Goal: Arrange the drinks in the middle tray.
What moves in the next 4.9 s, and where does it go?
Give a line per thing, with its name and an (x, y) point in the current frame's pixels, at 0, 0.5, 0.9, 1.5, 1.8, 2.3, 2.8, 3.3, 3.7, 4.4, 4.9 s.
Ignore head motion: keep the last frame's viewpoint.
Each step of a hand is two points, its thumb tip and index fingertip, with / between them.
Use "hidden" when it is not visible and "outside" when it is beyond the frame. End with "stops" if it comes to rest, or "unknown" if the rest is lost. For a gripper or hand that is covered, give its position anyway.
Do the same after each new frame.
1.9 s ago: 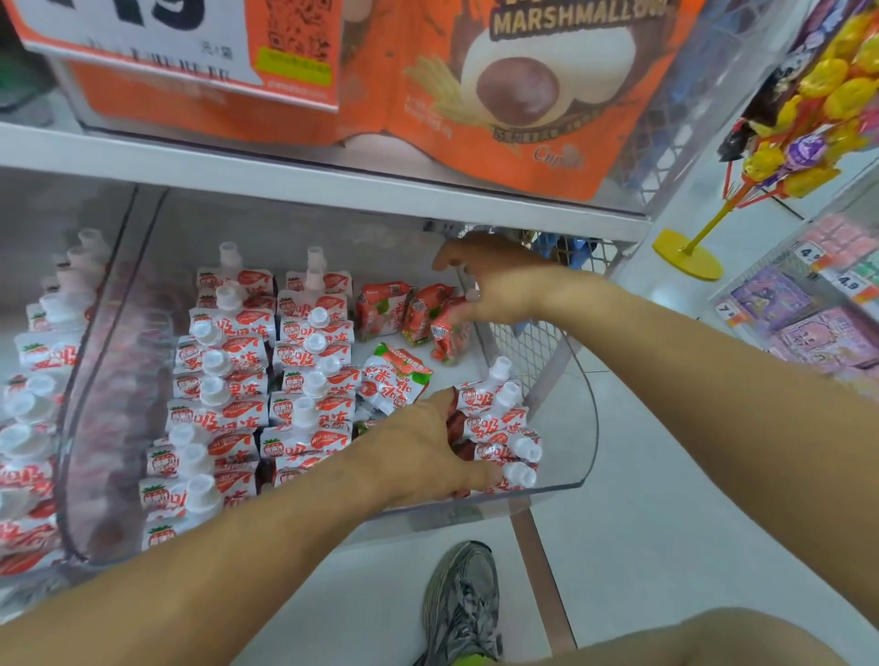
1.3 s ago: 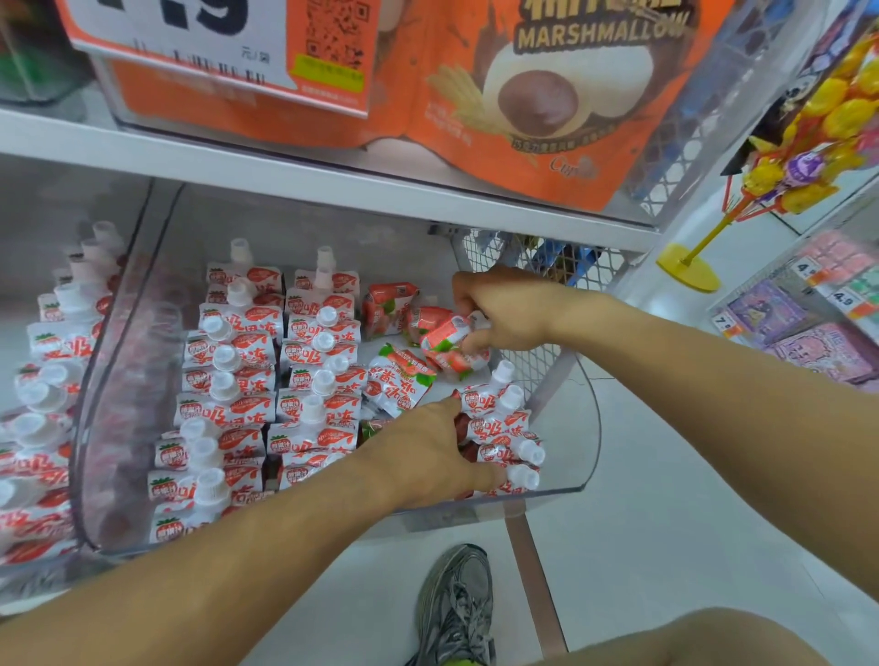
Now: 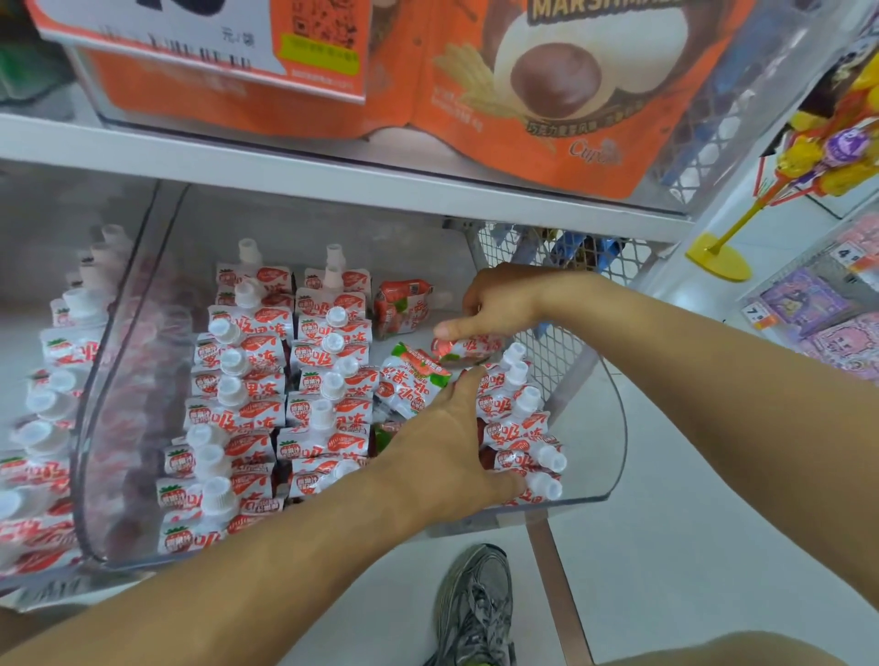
red and white jelly pouch: (466, 349) (472, 357) (481, 359) (494, 353) (495, 355) (514, 358) (514, 358) hidden hidden hidden hidden
red and white jelly pouch: (404, 306) (404, 306) (420, 302) (442, 295) (474, 333) (485, 334) (491, 330) (458, 299) stops
red and white jelly pouch with green leaves: (411, 380) (411, 380) (411, 380) (411, 380) (411, 380) (411, 380) (411, 380) (411, 380) (419, 385) (492, 345) (338, 374)
left hand: (533, 485)/(495, 360) (530, 479)/(505, 398) (457, 333)/(448, 301) (444, 291)/(432, 278) (473, 340)/(473, 310) (482, 326)/(488, 316) (497, 326)/(493, 314) (433, 396)/(452, 314) (418, 408)/(454, 303) (529, 367)/(469, 319) (362, 391)/(326, 371)
right hand: (434, 332)/(480, 333) (465, 372)/(452, 347) (480, 395)/(458, 348) (499, 376)/(485, 323) (508, 376)/(491, 328) (529, 421)/(524, 345) (519, 414)/(521, 367) (518, 412)/(520, 378) (523, 408)/(524, 378) (486, 400)/(501, 311) (423, 403)/(419, 361)

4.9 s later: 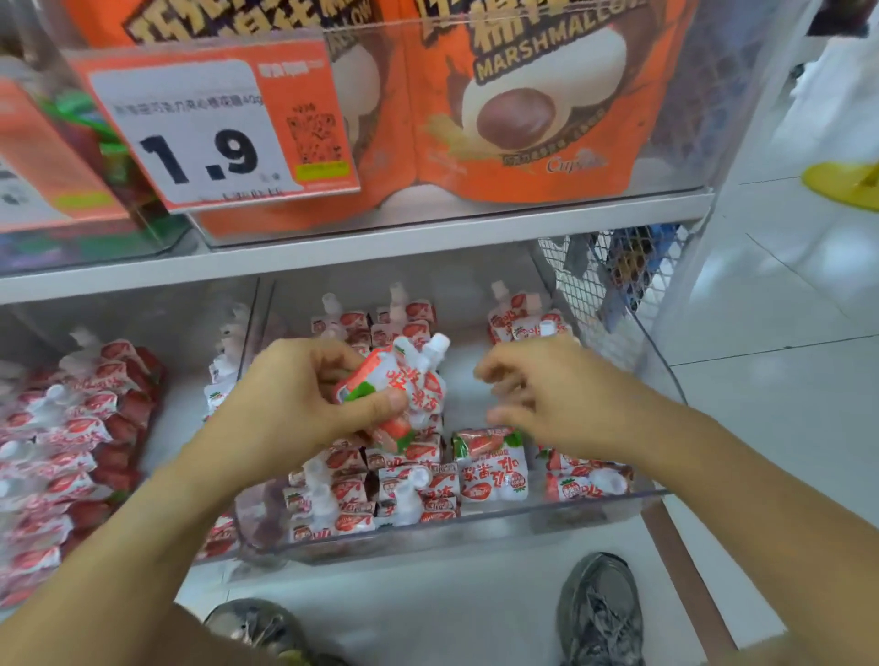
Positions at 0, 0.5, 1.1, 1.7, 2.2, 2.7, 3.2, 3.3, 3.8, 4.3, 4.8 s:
red and white jelly pouch: (512, 312) (512, 312) (512, 312) (512, 312) (504, 329) (521, 336) hidden hidden hidden hidden hidden
red and white jelly pouch with green leaves: (397, 394) (395, 411) (415, 384) (443, 375) (425, 366) (431, 363) (492, 301) (491, 299) (524, 305) (518, 330) (501, 356)
red and white jelly pouch with green leaves: (490, 466) (486, 459) (524, 377) (469, 381) (394, 354) (394, 354) (474, 294) (473, 293) (513, 302) (516, 323) (513, 323)
left hand: (411, 405)/(386, 392) (409, 420)/(373, 412) (429, 395)/(416, 364) (475, 359)/(474, 363) (442, 362)/(417, 335) (441, 355)/(417, 328) (500, 296)/(476, 261) (502, 295)/(475, 270) (522, 326)/(495, 288) (503, 334)/(500, 308) (515, 330)/(491, 299)
right hand: (478, 411)/(472, 373) (486, 493)/(476, 422) (519, 361)/(498, 372) (497, 347)/(444, 413) (490, 320)/(476, 279) (507, 362)/(514, 329) (537, 401)/(536, 343) (555, 413)/(530, 337) (561, 402)/(529, 337) (514, 338)/(530, 317) (510, 349)/(532, 313)

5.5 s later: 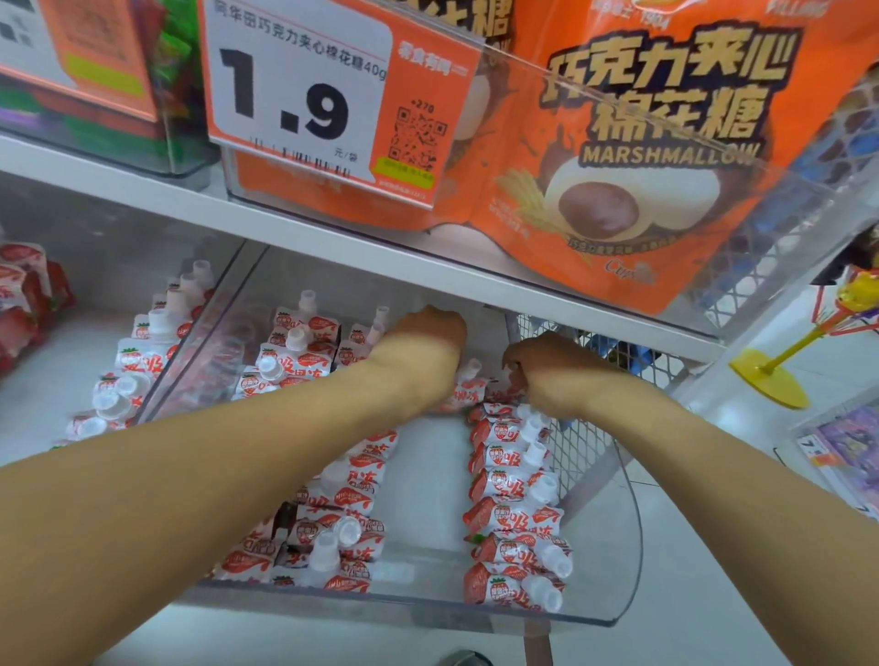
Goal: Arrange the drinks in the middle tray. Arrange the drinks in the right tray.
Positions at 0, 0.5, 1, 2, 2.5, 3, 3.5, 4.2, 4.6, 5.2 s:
red and white jelly pouch with green leaves: (464, 393) (491, 370) (497, 370) (493, 375) (493, 375) hidden hidden hidden hidden hidden
row of red and white jelly pouches: (511, 494) (511, 494) (511, 494) (511, 494) (514, 489) (536, 486) (534, 480) (527, 483) (540, 486) (532, 473)
left hand: (468, 361)/(446, 361) (468, 336)/(478, 331) (523, 383)/(481, 356) (515, 413)/(492, 400) (536, 419)/(521, 416) (562, 560)/(553, 565) (548, 510)/(544, 538) (558, 455)/(516, 413) (543, 555)/(521, 573) (532, 562)/(507, 549)
right hand: (538, 376)/(517, 378) (514, 381)/(520, 396) (510, 363)/(503, 353) (568, 443)/(567, 385) (604, 476)/(627, 416) (595, 510)/(576, 515) (621, 518)/(578, 530) (592, 547)/(595, 470) (593, 540)/(597, 466) (599, 526)/(602, 457)

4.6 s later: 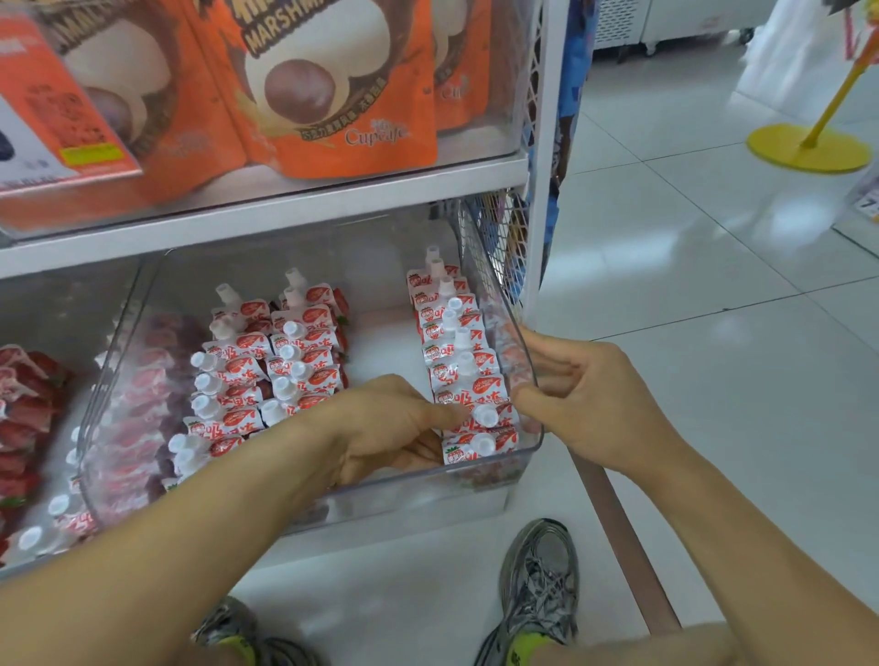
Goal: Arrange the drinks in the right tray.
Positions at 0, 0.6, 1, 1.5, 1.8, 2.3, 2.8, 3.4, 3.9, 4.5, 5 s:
row of red and white jelly pouches: (305, 371) (305, 371) (305, 371) (305, 371) (305, 371) (305, 371) (305, 371) (324, 374) (322, 374) (331, 369) (340, 369)
row of red and white jelly pouches: (461, 363) (464, 355) (465, 357) (469, 363) (468, 359) (469, 351) (464, 331) stops
left hand: (474, 417)/(466, 438) (478, 427)/(465, 425) (409, 286)/(425, 302) (441, 263)/(443, 280) (453, 271)/(460, 281) (490, 382)/(471, 327) (268, 420)/(218, 346) (299, 449)/(290, 419) (309, 420)/(305, 382) (343, 389)/(321, 362) (353, 395)/(360, 392)
right hand: (506, 388)/(498, 324) (509, 374)/(500, 314) (512, 374)/(500, 315) (515, 391)/(498, 325) (511, 388)/(495, 325) (516, 386)/(500, 320) (438, 349)/(445, 313) (283, 466)/(319, 331) (306, 463)/(349, 370) (340, 423)/(337, 369) (355, 449)/(336, 381)

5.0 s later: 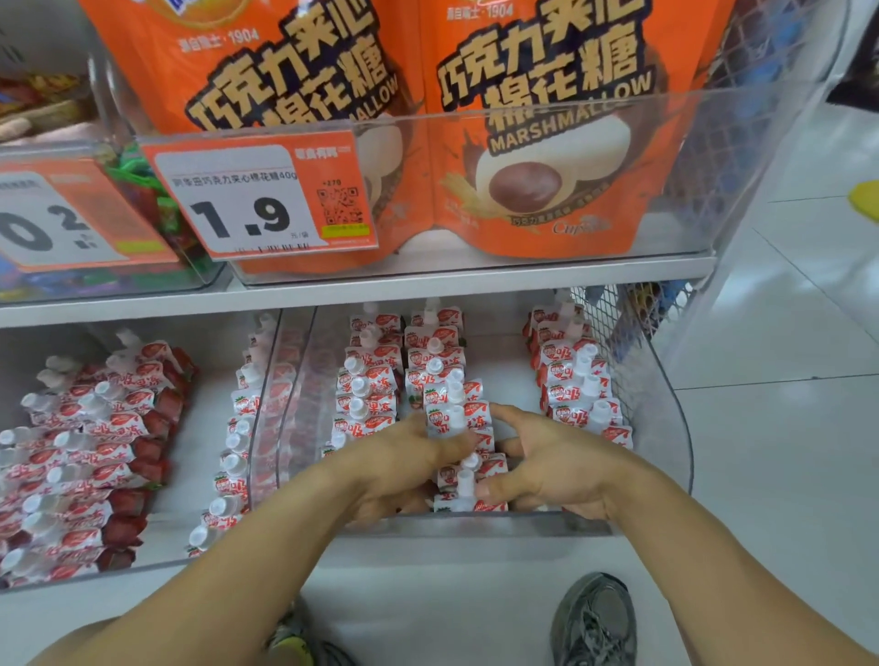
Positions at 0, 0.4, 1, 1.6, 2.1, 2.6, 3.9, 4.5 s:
row of red and white jelly pouches: (455, 409) (456, 413) (461, 406) (468, 408) (472, 410) (468, 404) (466, 409) (467, 412)
left hand: (477, 443)/(481, 440) (457, 362)/(407, 359) (455, 335)/(409, 333) (457, 317)/(432, 308) (457, 314)/(431, 310) (451, 356)/(435, 352) (475, 427)/(474, 445) (456, 371)/(434, 352)
right hand: (478, 497)/(472, 432) (455, 385)/(488, 335) (461, 339)/(467, 327) (463, 327)/(476, 308) (464, 332)/(474, 311) (465, 367)/(476, 349) (475, 431)/(458, 431) (467, 370)/(484, 347)

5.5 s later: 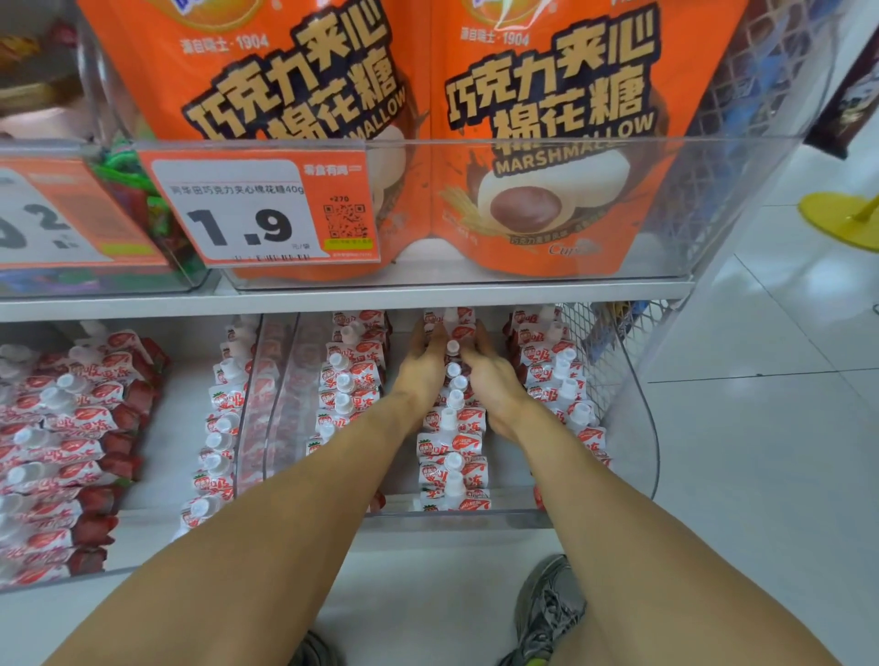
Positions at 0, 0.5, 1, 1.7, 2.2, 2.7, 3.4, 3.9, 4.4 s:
row of red and white jelly pouches: (452, 409) (452, 408) (454, 404) (455, 406) (456, 408) (455, 409) (456, 380) stops
row of red and white jelly pouches: (350, 391) (350, 391) (350, 391) (350, 391) (350, 391) (350, 391) (350, 406) (355, 405) (357, 410)
left hand: (442, 323)/(430, 313) (432, 326)/(415, 318) (453, 404)/(454, 397) (454, 406)/(433, 397) (450, 363)/(429, 349) (432, 313)/(431, 314) (289, 447)/(265, 386) (280, 473)/(273, 425) (281, 479)/(280, 431)
right hand: (450, 340)/(463, 319) (467, 338)/(481, 333) (456, 430)/(466, 395) (451, 439)/(482, 393) (468, 376)/(470, 360) (462, 315)/(457, 316) (333, 409)/(374, 352) (323, 329)/(350, 350) (328, 313)/(332, 338)

